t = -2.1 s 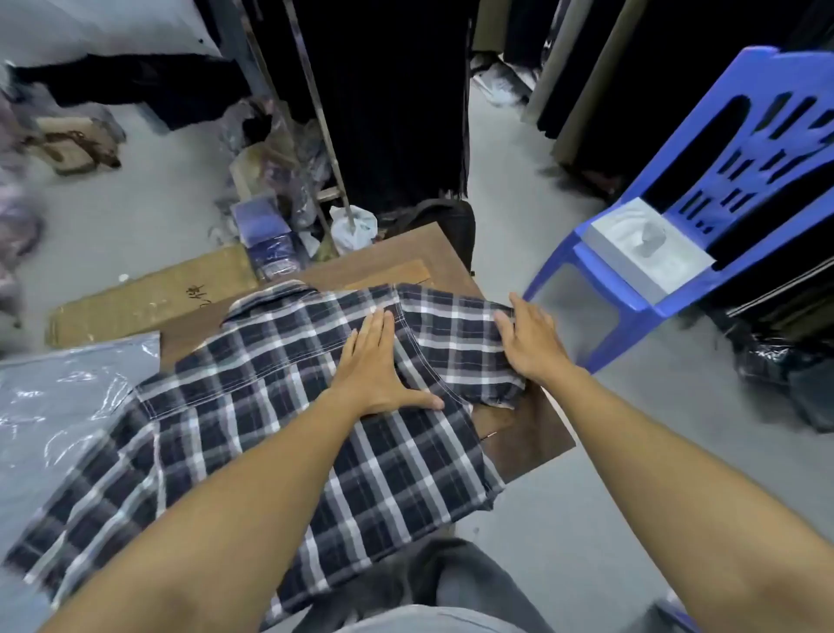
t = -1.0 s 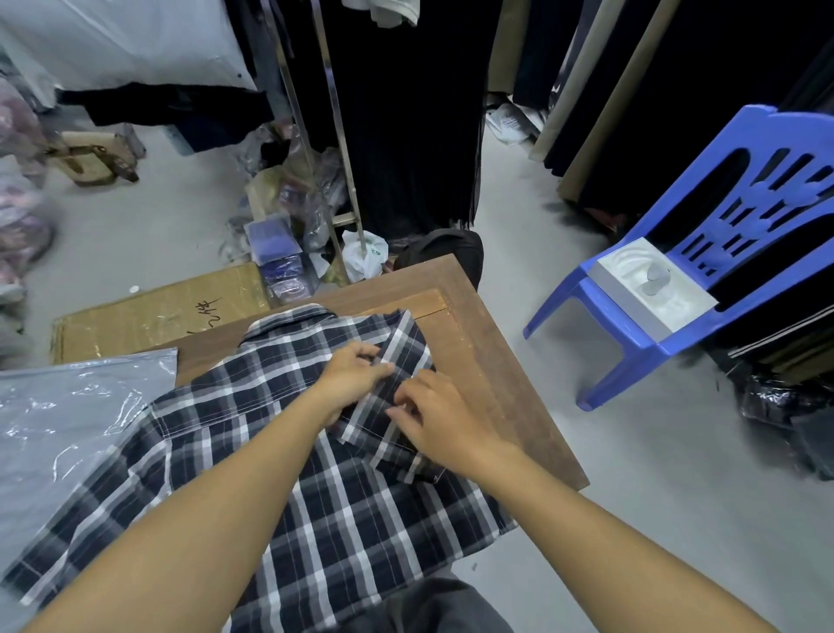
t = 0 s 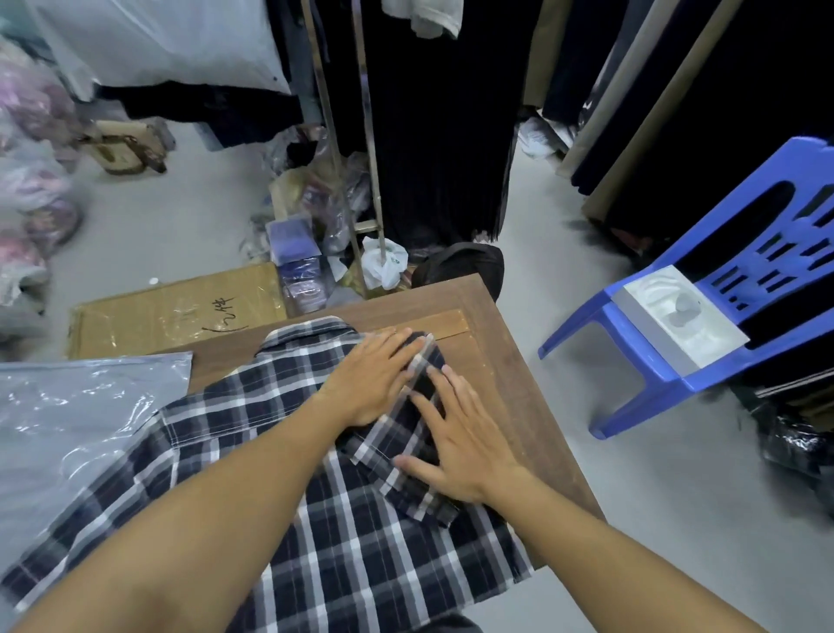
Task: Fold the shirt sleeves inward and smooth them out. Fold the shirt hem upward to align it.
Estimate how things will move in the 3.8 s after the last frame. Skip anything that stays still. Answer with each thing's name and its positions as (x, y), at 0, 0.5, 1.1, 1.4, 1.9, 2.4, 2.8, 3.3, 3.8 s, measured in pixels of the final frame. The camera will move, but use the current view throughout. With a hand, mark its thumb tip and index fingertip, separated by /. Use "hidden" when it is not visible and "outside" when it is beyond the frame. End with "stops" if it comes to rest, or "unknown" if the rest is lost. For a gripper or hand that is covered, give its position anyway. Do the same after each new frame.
dark plaid shirt: (319, 496) (291, 523) (270, 537) (252, 556) (320, 519) (323, 510) (322, 512) (330, 498) (284, 377)
left hand: (414, 369)/(421, 334) (131, 420)/(130, 419) (41, 539)/(11, 542) (87, 479)/(66, 466) (183, 452)/(191, 449) (196, 568)/(182, 417) (177, 447)/(154, 419) (188, 433)/(188, 426) (117, 228)/(114, 222)
right hand: (395, 454)/(415, 390) (259, 472)/(272, 396) (158, 592)/(175, 439) (160, 567)/(174, 433) (252, 470)/(269, 439) (195, 604)/(222, 456) (366, 383)/(365, 370) (426, 373)/(429, 373) (396, 200)/(393, 193)

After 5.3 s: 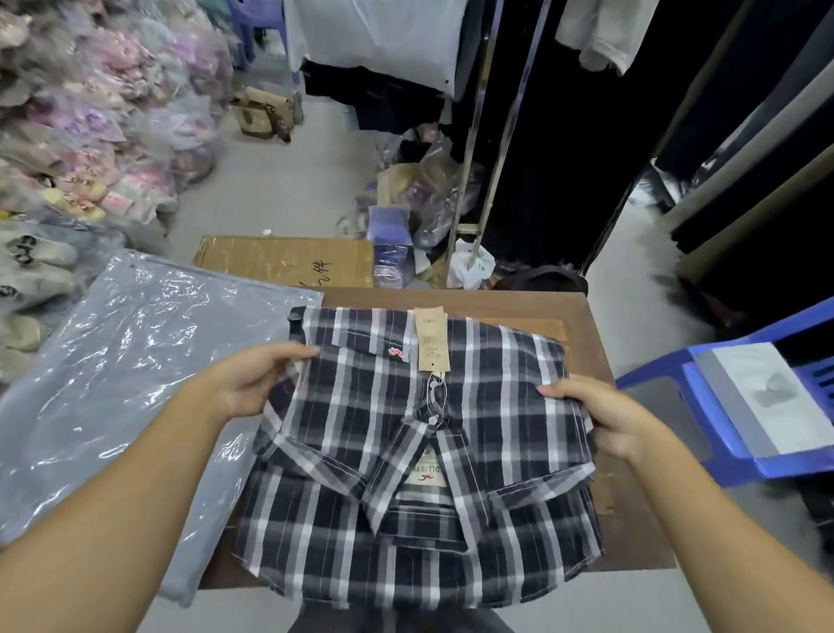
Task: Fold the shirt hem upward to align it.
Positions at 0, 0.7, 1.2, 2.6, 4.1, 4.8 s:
dark plaid shirt: (427, 450) (433, 447) (431, 412) (433, 388) (429, 402) (430, 408)
left hand: (330, 359)/(326, 366) (355, 361)/(359, 365) (359, 294)/(350, 305) (340, 349)/(337, 358) (424, 318)/(420, 287) (393, 320)/(368, 283)
right hand: (536, 395)/(535, 392) (529, 389)/(541, 390) (525, 317)/(526, 322) (543, 384)/(538, 382) (442, 318)/(447, 289) (511, 320)/(529, 300)

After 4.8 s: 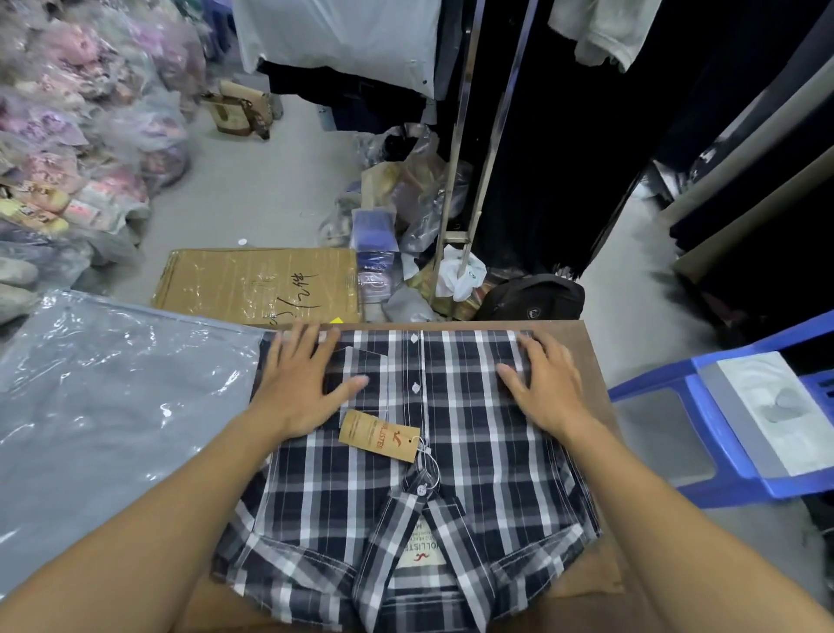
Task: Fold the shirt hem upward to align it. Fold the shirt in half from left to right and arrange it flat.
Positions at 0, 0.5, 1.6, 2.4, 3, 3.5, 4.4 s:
dark plaid shirt: (410, 470) (417, 474) (301, 494) (319, 470) (319, 485) (315, 479) (399, 461)
left hand: (364, 374)/(338, 324) (412, 523)/(413, 386) (282, 382)/(285, 402) (314, 365)/(310, 331) (320, 373)/(309, 335) (321, 371)/(310, 336) (309, 361)/(305, 366)
right hand: (501, 361)/(522, 334) (534, 447)/(554, 443) (227, 443)/(249, 422) (337, 373)/(356, 335) (328, 408)/(369, 359) (328, 490)/(374, 427) (492, 455)/(483, 441)

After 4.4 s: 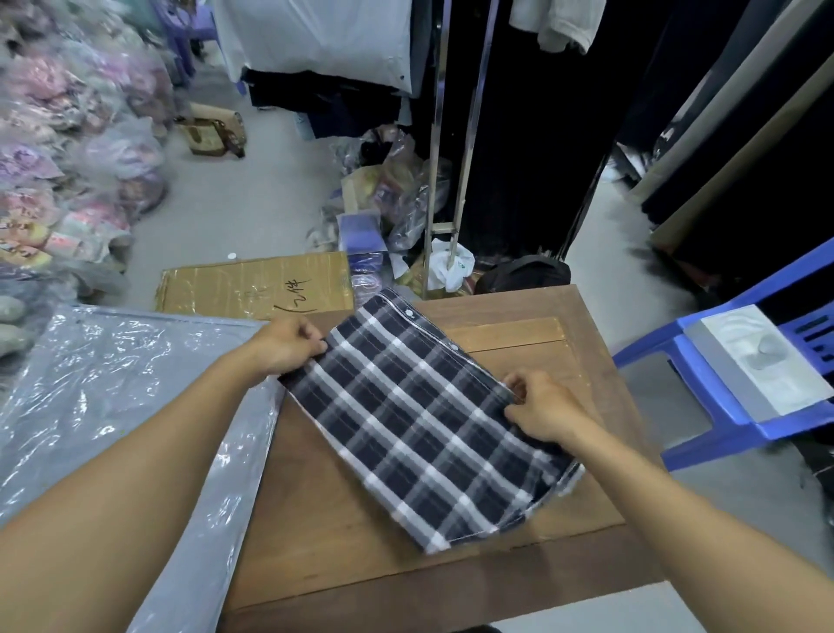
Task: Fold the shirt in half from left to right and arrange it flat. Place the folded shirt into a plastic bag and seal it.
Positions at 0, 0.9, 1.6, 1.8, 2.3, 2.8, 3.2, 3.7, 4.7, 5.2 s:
dark plaid shirt: (424, 424) (476, 413) (488, 406) (488, 406) (488, 406) (488, 406) (488, 406) (488, 406) (469, 401) (427, 400)
translucent gray plastic zip bag: (124, 450) (96, 470) (148, 422) (149, 421) (150, 419) (157, 439) (164, 426) (120, 422) (159, 438) (160, 441)
left hand: (325, 344)/(322, 348) (299, 338)/(280, 338) (292, 380)/(290, 391) (305, 370)/(289, 375) (297, 370)/(289, 377) (292, 396)/(272, 413) (220, 415)/(233, 350) (198, 395)/(212, 334) (285, 431)/(281, 361) (292, 442)/(290, 348)
right hand: (508, 410)/(498, 398) (495, 361)/(480, 331) (320, 400)/(312, 379) (319, 437)/(309, 411) (322, 444)/(305, 418) (293, 451)/(299, 380) (292, 473)/(303, 373) (298, 472)/(302, 374) (350, 413)/(348, 410) (312, 419)/(296, 414)

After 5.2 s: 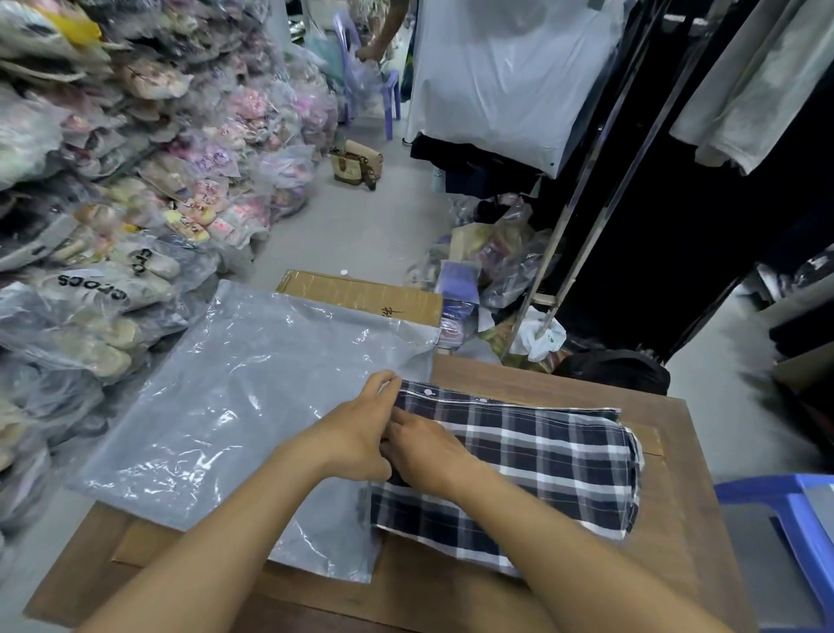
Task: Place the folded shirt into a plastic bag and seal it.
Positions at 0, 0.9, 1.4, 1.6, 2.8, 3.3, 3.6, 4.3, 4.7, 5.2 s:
dark plaid shirt: (508, 470) (434, 480) (410, 469) (338, 453) (300, 451) (300, 451) (300, 451) (300, 451) (322, 458) (395, 451)
translucent gray plastic zip bag: (267, 420) (272, 455) (294, 443) (309, 438) (317, 442) (325, 438) (319, 444) (323, 446) (341, 455) (405, 439)
left hand: (380, 464)/(399, 378) (440, 477)/(436, 400) (440, 479)/(448, 401) (455, 487)/(465, 406) (483, 347)/(488, 349) (476, 332)/(480, 345) (479, 335)/(480, 351) (485, 339)/(483, 346) (369, 361)/(347, 330) (381, 419)/(358, 375)
right hand: (396, 448)/(382, 438) (462, 404)/(472, 398) (533, 438)/(536, 423) (468, 418)/(473, 404) (490, 355)/(495, 369) (475, 385)/(478, 399) (466, 447)/(472, 460) (455, 616)/(467, 627) (378, 459)/(399, 432) (427, 453)/(461, 409)

